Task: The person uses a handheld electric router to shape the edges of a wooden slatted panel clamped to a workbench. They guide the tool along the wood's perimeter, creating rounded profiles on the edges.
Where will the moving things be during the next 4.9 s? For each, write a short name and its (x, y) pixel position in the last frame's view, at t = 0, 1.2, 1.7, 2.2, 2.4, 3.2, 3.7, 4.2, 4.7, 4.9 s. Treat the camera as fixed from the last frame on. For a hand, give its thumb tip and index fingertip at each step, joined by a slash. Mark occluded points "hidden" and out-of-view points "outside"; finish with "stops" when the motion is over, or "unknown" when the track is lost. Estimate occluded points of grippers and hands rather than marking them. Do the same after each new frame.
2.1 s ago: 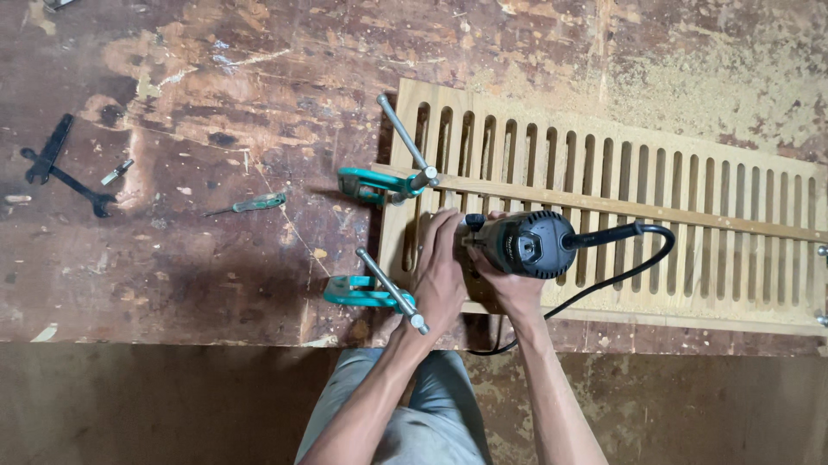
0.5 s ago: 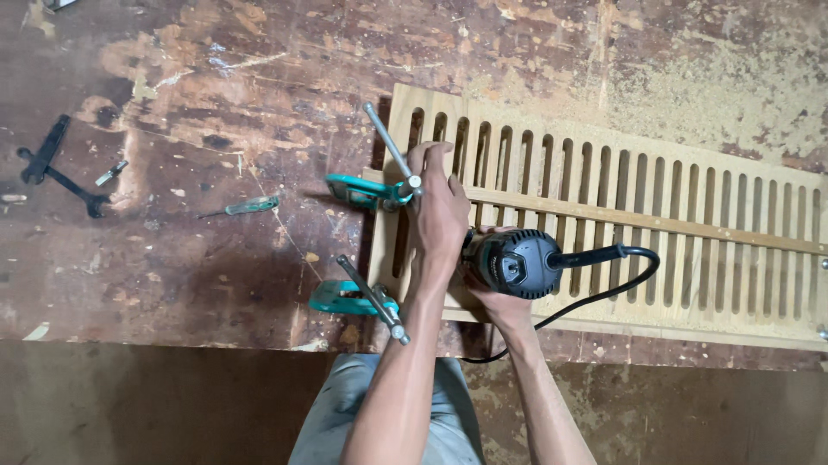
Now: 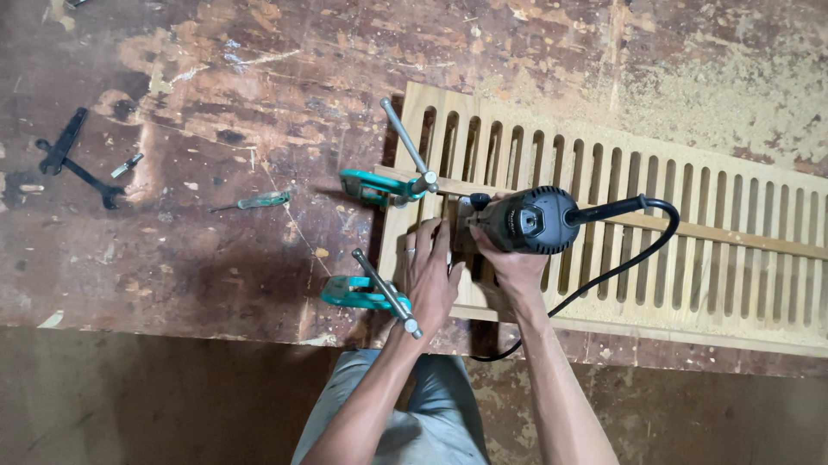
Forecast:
black and teal corded trim router: (525, 222) (523, 245) (521, 267) (529, 226) (531, 213) (527, 187) (543, 194) (548, 211) (552, 244) (550, 253)
left hand: (458, 265)/(448, 220) (449, 275)/(452, 258) (439, 287)/(442, 268) (463, 281)/(459, 264) (464, 275)/(459, 252) (478, 258)/(469, 235) (507, 268)/(490, 241) (501, 283)/(487, 250) (490, 290)/(485, 257) (482, 288)/(482, 259)
right hand: (460, 226)/(496, 203) (476, 248)/(511, 220) (465, 269)/(497, 249) (490, 231)/(516, 217) (485, 213)/(506, 206) (508, 174)/(513, 175) (526, 183)/(534, 183) (514, 202)/(536, 201) (512, 244)/(544, 226) (492, 249)/(524, 233)

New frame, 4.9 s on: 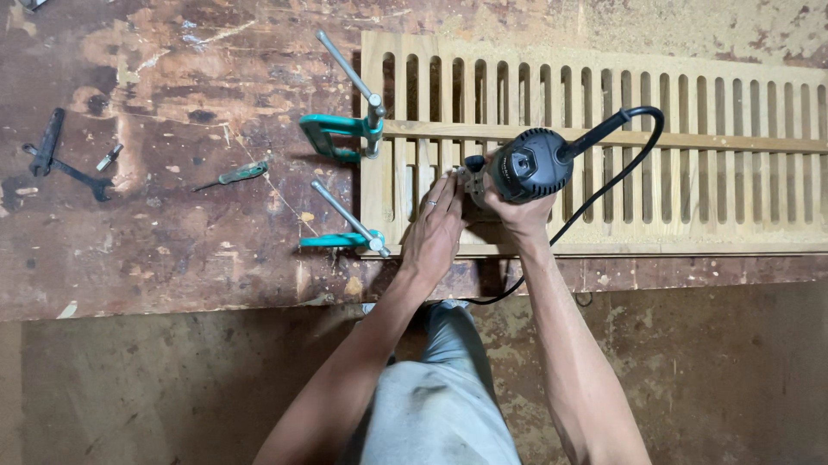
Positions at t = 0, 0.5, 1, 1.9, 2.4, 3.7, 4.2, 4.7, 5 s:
black and teal corded trim router: (520, 172) (520, 170) (521, 168) (520, 152) (518, 143) (524, 151) (521, 174) (517, 174) (524, 163)
left hand: (463, 222)/(460, 194) (457, 220)/(456, 200) (454, 216)/(455, 199) (452, 199)/(453, 182) (451, 194)/(453, 178) (497, 244)/(463, 180) (500, 259)/(464, 205) (512, 276)/(514, 252) (431, 261)/(427, 242)
right hand: (464, 178)/(492, 155) (462, 183)/(491, 150) (469, 177)/(491, 150) (472, 157)/(484, 138) (472, 152)/(490, 127) (477, 170)/(510, 134) (483, 202)/(511, 165) (482, 193)/(506, 166) (476, 190)/(501, 161)

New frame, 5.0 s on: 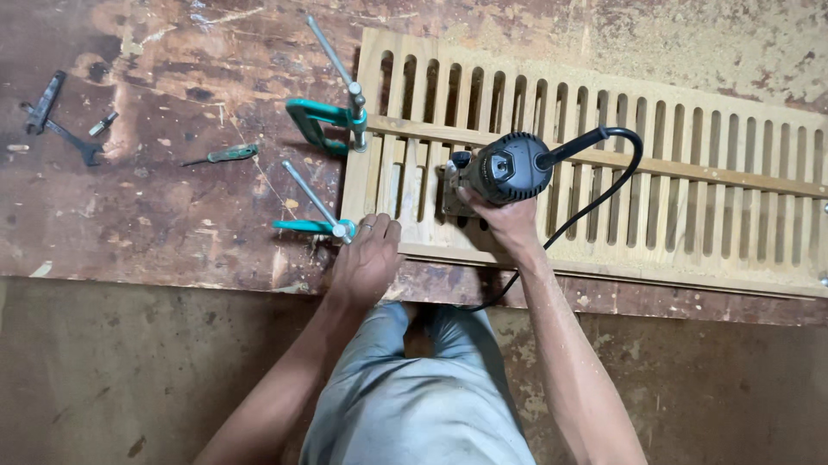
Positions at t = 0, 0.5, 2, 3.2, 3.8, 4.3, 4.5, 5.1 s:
black and teal corded trim router: (503, 172) (504, 192) (500, 220) (496, 216) (501, 198) (506, 184) (505, 171) (502, 155)
left hand: (405, 262)/(402, 241) (447, 272)/(444, 186) (452, 272)/(447, 200) (449, 265)/(439, 191) (456, 269)/(437, 199) (456, 269)/(436, 201) (449, 274)/(439, 190) (449, 267)/(444, 189)
right hand: (454, 194)/(481, 168) (450, 204)/(473, 173) (450, 227)/(469, 202) (441, 220)/(471, 188) (443, 209)/(469, 175) (446, 191)/(477, 155) (448, 184)/(473, 149) (447, 172)/(477, 132)

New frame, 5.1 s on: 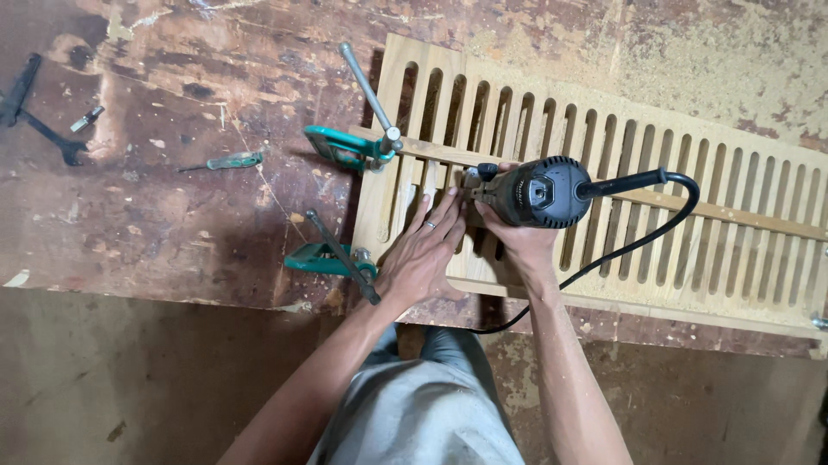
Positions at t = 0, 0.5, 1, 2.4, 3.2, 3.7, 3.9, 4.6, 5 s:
black and teal corded trim router: (533, 195) (537, 199) (525, 242) (519, 265) (532, 203) (540, 197) (538, 196) (531, 246) (530, 242)
left hand: (465, 301)/(465, 219) (463, 300)/(466, 227) (483, 314)/(478, 290) (460, 292)/(457, 241) (461, 227)/(460, 218) (463, 223)/(458, 227) (464, 220)/(461, 225) (454, 258)/(463, 238) (457, 263)/(453, 252)
right hand: (472, 206)/(509, 168) (480, 201)/(518, 173) (475, 239)/(507, 215) (467, 259)/(492, 241) (474, 207)/(504, 181) (482, 204)/(518, 171) (484, 204)/(531, 161) (479, 245)/(504, 221) (478, 246)/(504, 222)

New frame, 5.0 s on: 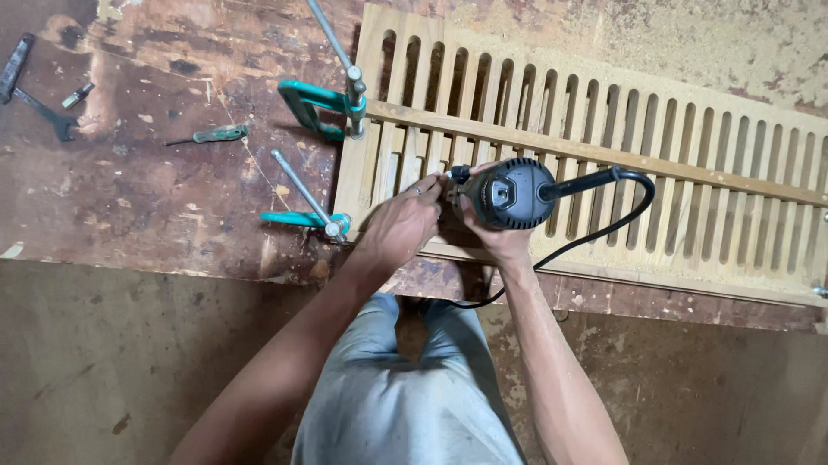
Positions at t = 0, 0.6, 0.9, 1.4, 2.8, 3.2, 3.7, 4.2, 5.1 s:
black and teal corded trim router: (505, 195) (511, 157) (510, 141) (509, 128) (529, 131) (540, 170) (534, 188) (536, 189) (533, 177)
left hand: (438, 227)/(435, 217) (446, 223)/(434, 208) (448, 221)/(436, 206) (451, 211)/(437, 205) (483, 215)/(469, 205) (475, 230)/(470, 205) (464, 229)/(463, 205) (464, 222)/(462, 204) (458, 209)/(461, 195)
right hand: (454, 202)/(479, 176) (462, 165)/(480, 150) (466, 145)/(479, 133) (474, 125)/(491, 116) (503, 131)/(513, 118) (488, 171)/(506, 157) (487, 195)/(502, 173) (484, 195)/(514, 163) (484, 178)/(509, 151)

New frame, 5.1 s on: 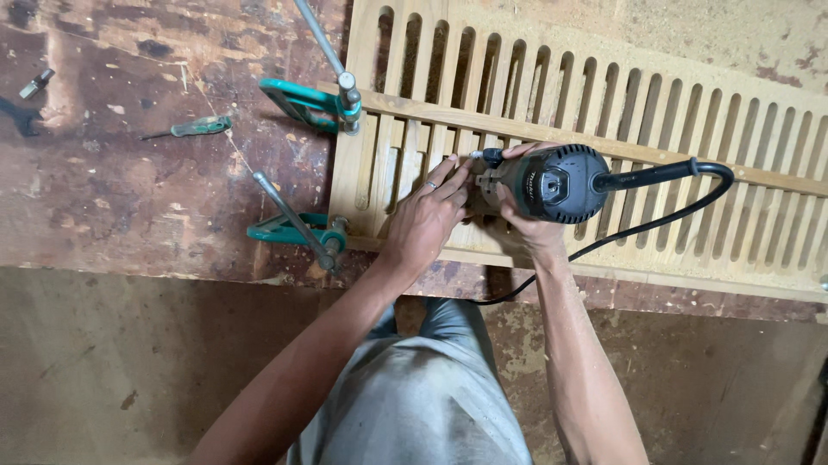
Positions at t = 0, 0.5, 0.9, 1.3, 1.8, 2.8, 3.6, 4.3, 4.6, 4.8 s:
black and teal corded trim router: (546, 183) (551, 172) (553, 164) (554, 158) (561, 160) (540, 160) (527, 208) (540, 182) (535, 196) (535, 210)
left hand: (462, 210)/(465, 195) (464, 202)/(468, 185) (464, 196)/(469, 178) (465, 193)/(468, 176) (484, 196)/(475, 187) (482, 272)/(481, 182) (481, 270)/(471, 215) (424, 264)/(419, 245) (469, 282)/(471, 192) (482, 278)/(487, 192)
right hand: (491, 183)/(520, 153) (494, 173)/(519, 144) (498, 165)/(521, 138) (498, 159)/(525, 132) (497, 166)/(535, 134) (486, 174)/(535, 144) (478, 216)/(523, 191) (486, 199)/(535, 175) (489, 210)/(527, 192) (482, 219)/(523, 205)

